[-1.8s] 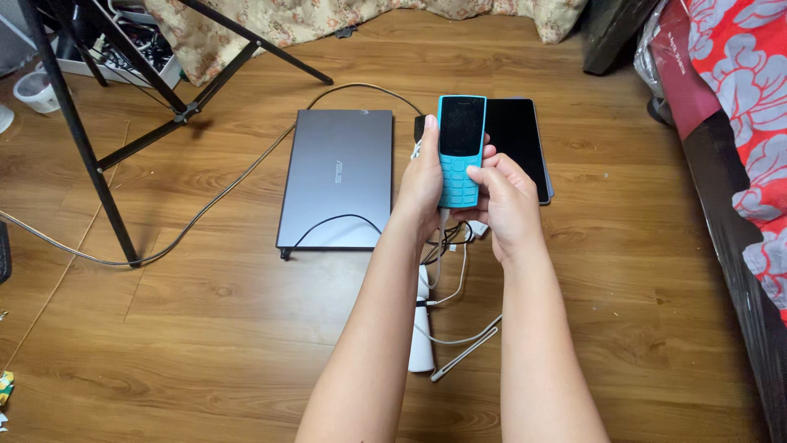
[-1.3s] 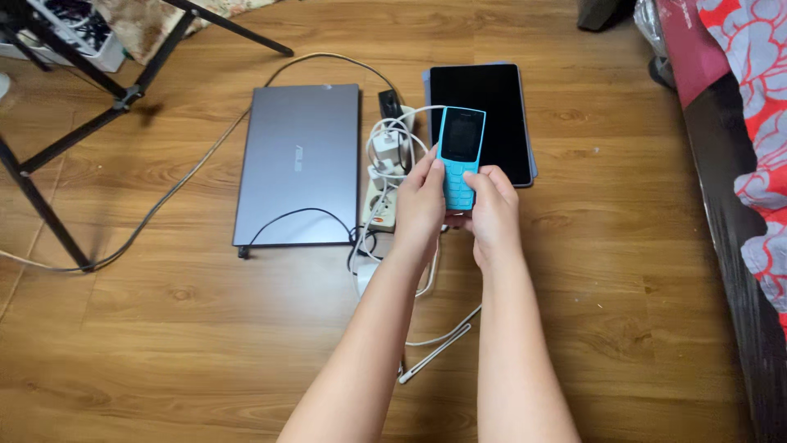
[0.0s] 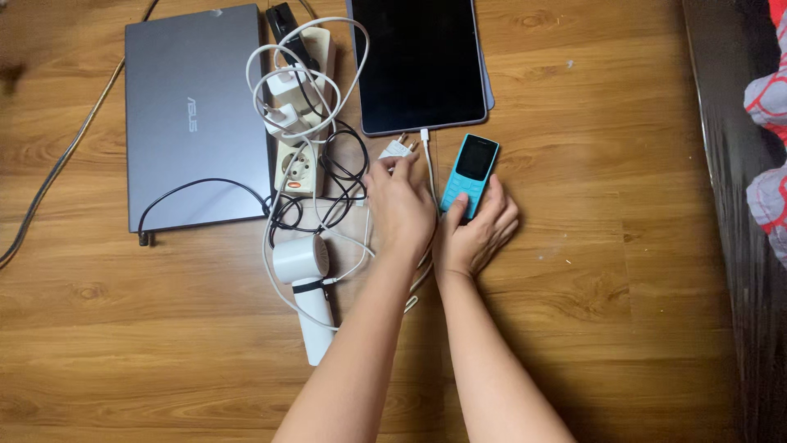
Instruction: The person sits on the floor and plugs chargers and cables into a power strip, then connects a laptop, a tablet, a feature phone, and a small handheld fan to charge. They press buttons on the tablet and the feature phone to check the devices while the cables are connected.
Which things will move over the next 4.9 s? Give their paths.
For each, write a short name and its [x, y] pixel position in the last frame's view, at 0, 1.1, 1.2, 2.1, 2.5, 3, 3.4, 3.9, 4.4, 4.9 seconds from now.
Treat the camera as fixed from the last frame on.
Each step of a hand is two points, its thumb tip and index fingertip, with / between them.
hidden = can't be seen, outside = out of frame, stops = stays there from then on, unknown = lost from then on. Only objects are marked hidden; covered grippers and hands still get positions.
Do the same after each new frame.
white two-pin charger adapter: [396, 154] [411, 168] [411, 168] [430, 158] [342, 134] [311, 164] [324, 141] [346, 139] [369, 150] [361, 141]
thin white charging cable: [366, 240] [366, 240] [366, 240] [366, 240] [335, 246] [313, 223] [329, 208] [356, 218] [376, 229] [384, 218]
left hand: [418, 184]/[417, 155] [402, 188]/[396, 157] [403, 188]/[397, 157] [439, 173]/[421, 139] [359, 151]/[335, 128] [337, 174]/[327, 153] [347, 157]/[317, 142] [374, 168]/[333, 130] [391, 180]/[361, 146] [391, 169]/[357, 137]
right hand: [465, 194]/[491, 177] [455, 187]/[470, 192] [455, 187]/[470, 192] [457, 186]/[479, 186] [470, 175]/[498, 165] [348, 183]/[312, 151] [361, 182]/[357, 170] [369, 247]/[384, 237] [364, 247]/[373, 228] [387, 238]/[386, 205]

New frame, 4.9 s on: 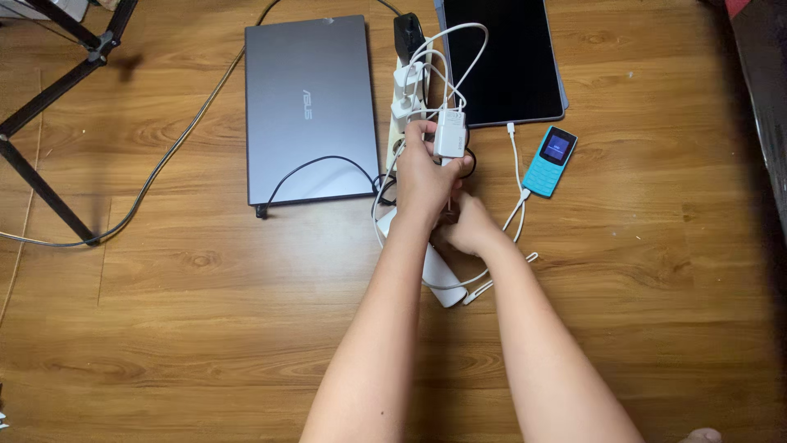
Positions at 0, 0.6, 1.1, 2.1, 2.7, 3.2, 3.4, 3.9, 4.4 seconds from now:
white two-pin charger adapter: [450, 133] [413, 110] [406, 127] [422, 146] [418, 135] [418, 135] hidden hidden hidden
white handheld fan: [435, 268] [435, 268] [435, 268] [435, 268] [438, 271] [382, 160] [320, 35] [342, 36] [362, 90]
thin white charging cable: [451, 207] [448, 214] [460, 217] [477, 220] [481, 214] [473, 212] [470, 210] [459, 206] [462, 207]
left hand: [467, 161]/[437, 132] [406, 105]/[408, 138] [422, 166]/[401, 149] [446, 177]/[395, 155] [433, 211]/[392, 178] [406, 126]/[356, 97] [398, 15]/outside [355, 8]/[381, 28] [331, 59]/[400, 83]
right hand: [444, 229]/[442, 200] [421, 123]/[411, 98] [414, 137]/[409, 112] [436, 147]/[418, 133] [456, 146]/[441, 111] [410, 155]/[408, 147] [382, 109]/[389, 75] [419, 89]/[426, 47] [453, 170]/[453, 170]

